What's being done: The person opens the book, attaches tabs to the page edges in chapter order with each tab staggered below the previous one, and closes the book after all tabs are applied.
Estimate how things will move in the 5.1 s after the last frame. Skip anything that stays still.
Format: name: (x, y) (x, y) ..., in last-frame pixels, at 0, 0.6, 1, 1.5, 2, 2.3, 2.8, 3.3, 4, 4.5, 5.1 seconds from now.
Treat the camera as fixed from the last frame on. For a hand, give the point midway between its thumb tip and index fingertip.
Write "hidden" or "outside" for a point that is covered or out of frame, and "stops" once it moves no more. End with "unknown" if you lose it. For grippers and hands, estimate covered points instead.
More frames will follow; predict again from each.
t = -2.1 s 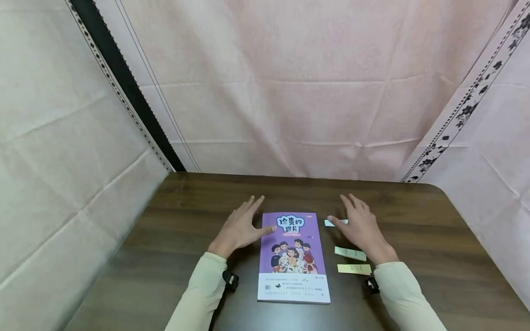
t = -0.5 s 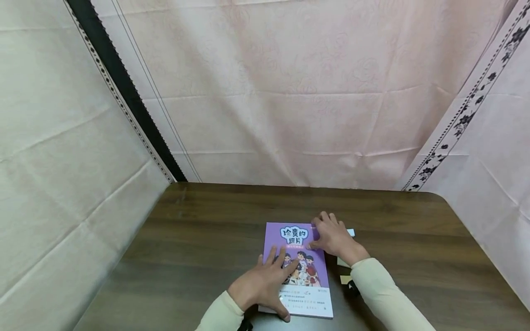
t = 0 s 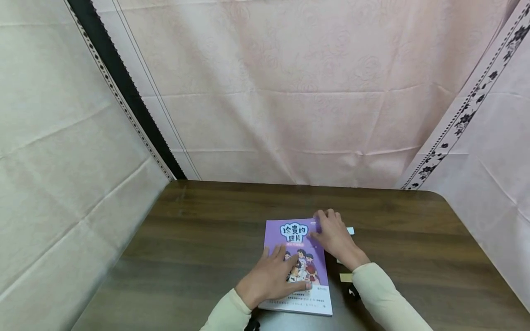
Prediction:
purple illustrated book: (296, 266) (295, 266) (292, 265) (289, 264) (267, 263) stops
left hand: (303, 271) (296, 241) (291, 230) (274, 241) (234, 242) (226, 251) (220, 244) (264, 257) (274, 261) (273, 260) (278, 228)
right hand: (310, 227) (311, 233) (292, 248) (280, 259) (289, 269) (292, 266) unknown

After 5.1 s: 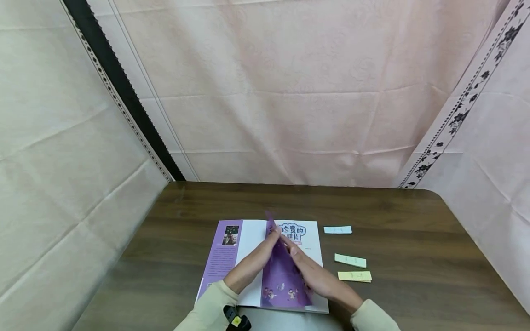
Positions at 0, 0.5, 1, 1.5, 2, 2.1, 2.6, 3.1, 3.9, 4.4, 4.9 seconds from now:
left hand: (277, 228) (261, 237) (229, 244) (220, 236) (246, 251) (252, 257) (265, 256) (268, 254) (268, 254) (268, 255) (281, 238)
right hand: (285, 240) (271, 256) (257, 280) unknown

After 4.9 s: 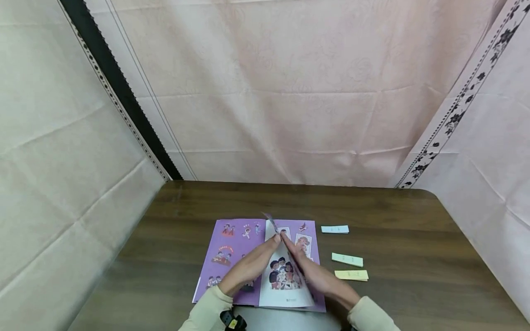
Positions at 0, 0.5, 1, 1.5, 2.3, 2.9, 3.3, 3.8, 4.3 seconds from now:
left hand: (278, 237) (255, 241) (223, 246) (210, 259) (259, 261) stops
right hand: (288, 236) (266, 260) (255, 276) (255, 276) (258, 274) (269, 266) (294, 241) stops

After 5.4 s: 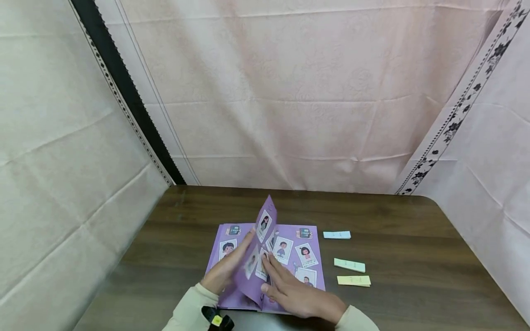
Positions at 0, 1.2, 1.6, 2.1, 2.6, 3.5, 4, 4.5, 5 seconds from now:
left hand: (259, 236) (220, 256) (257, 267) (260, 266) (260, 266) (260, 267) (276, 261) (266, 245) (230, 239)
right hand: (262, 268) (261, 281) (264, 278) (266, 277) (297, 245) (298, 239) (297, 240) (273, 255) (257, 273)

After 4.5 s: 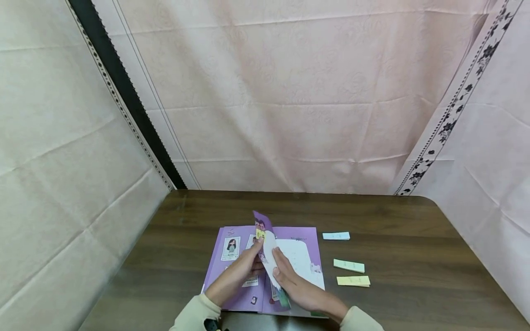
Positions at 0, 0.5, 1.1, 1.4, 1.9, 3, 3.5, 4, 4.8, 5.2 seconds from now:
left hand: (266, 247) (230, 242) (221, 251) (237, 251) (259, 268) (263, 272) (264, 274) (271, 250) (244, 250) (223, 259)
right hand: (273, 257) (257, 274) (259, 281) (260, 283) (259, 283) (300, 241) (301, 232) (287, 250) (265, 273) (262, 287)

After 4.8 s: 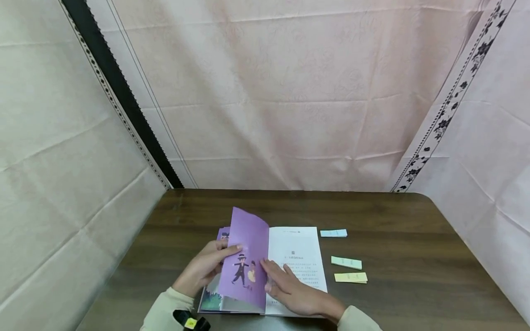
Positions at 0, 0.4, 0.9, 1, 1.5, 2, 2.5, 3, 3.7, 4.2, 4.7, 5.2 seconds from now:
blue paper tab: (334, 233) (334, 233) (334, 233) (334, 233) (334, 233) (334, 233) (332, 235) (332, 234) (326, 238) (289, 274) (281, 280) (281, 282)
left hand: (241, 249) (220, 258) (245, 264) (251, 269) (263, 273) (264, 274) (268, 275) (270, 274) (270, 273) (273, 269) (271, 270) (269, 276)
right hand: (263, 271) (259, 285) (261, 290) (262, 289) (263, 283) (308, 238) (326, 235) (328, 234) (322, 241) (291, 273) (283, 280) (281, 282)

